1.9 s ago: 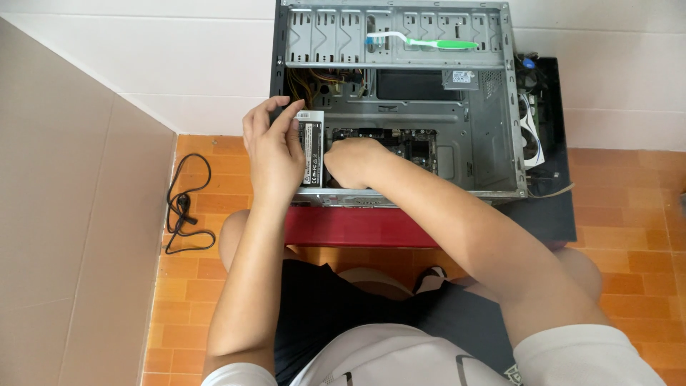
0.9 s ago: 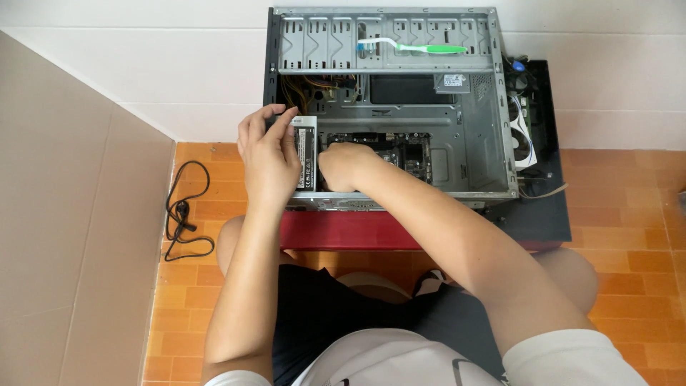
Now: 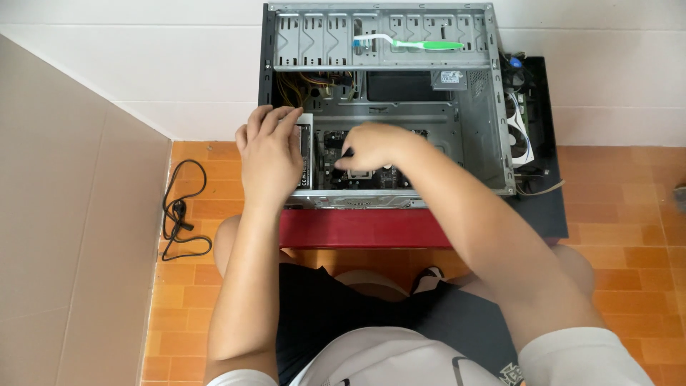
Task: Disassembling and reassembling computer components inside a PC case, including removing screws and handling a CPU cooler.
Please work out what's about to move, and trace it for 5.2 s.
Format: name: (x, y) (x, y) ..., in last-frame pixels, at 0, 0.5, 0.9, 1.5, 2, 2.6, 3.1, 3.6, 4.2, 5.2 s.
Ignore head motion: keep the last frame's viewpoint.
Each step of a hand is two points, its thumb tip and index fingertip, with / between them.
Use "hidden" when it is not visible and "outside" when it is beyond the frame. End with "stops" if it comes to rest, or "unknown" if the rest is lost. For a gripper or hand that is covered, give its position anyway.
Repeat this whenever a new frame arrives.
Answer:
black-handled screwdriver: (346, 154) (398, 107) (408, 103) (412, 100) (404, 107) (411, 117) (413, 117) (407, 104) (434, 19) (435, 27)
left hand: (293, 129)/(301, 113) (300, 128)/(309, 113) (352, 136)/(354, 139) (367, 138)/(359, 136) (357, 139)/(362, 132) (360, 137)/(365, 130) (361, 137)/(363, 132) (354, 134)/(359, 133) (355, 133)/(358, 131) (365, 128)/(360, 128)
right hand: (336, 160)/(344, 157) (402, 109)/(401, 106) (402, 105)/(401, 98) (405, 101)/(403, 98) (414, 114)/(408, 104) (423, 127)/(414, 116) (427, 127)/(422, 115) (422, 114)/(419, 102) (446, 27)/(442, 9) (535, 14)/outside

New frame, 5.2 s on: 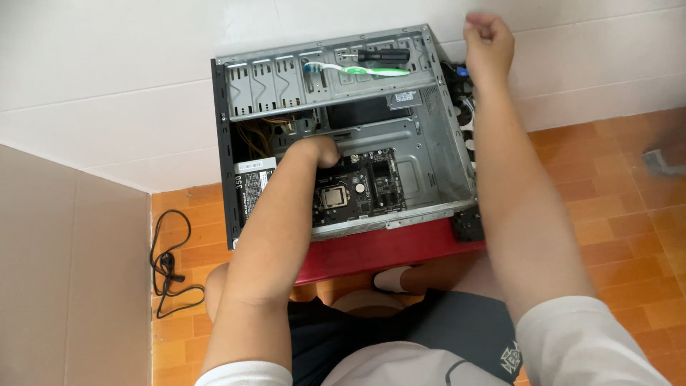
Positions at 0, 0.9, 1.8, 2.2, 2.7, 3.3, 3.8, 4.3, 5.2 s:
CPU cooler with fan and heatsink: (460, 77) (460, 74) (476, 21) (379, 71) (382, 121) (383, 134) (382, 135) (379, 136) (372, 144)
left hand: (334, 157)/(330, 157) (328, 159)/(330, 163) (327, 159)/(330, 158) (326, 158)/(328, 162) (329, 147)/(338, 143) (318, 124)/(333, 122) (326, 143)/(332, 139) (329, 149)/(330, 144) (323, 173)/(321, 162)
right hand: (470, 29)/(467, 16) (439, 87)/(470, 60) (491, 12)/outside (411, 72)/(371, 45) (412, 114)/(380, 96) (399, 136)/(362, 116) (399, 132)/(368, 117) (384, 132)/(370, 122) (368, 143)/(361, 130)

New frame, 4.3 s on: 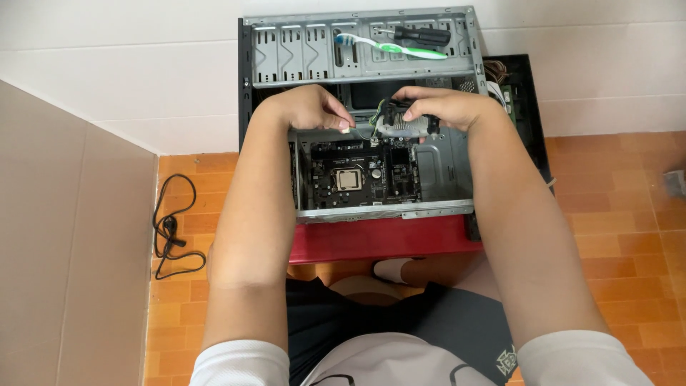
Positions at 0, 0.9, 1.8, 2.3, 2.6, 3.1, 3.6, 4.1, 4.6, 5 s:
CPU cooler with fan and heatsink: (406, 120) (396, 128) (377, 143) stops
left hand: (351, 128)/(352, 123) (339, 153)/(338, 142) (309, 143)/(324, 141) (313, 132)/(322, 130) (315, 132)/(320, 131) (316, 129)/(319, 132) (323, 126)/(318, 123) (321, 126)/(317, 124) (311, 134)/(317, 134) (313, 133)/(321, 132)
right hand: (411, 116)/(397, 105) (392, 127)/(386, 112) (362, 150)/(363, 133) (364, 153)/(367, 133) stops

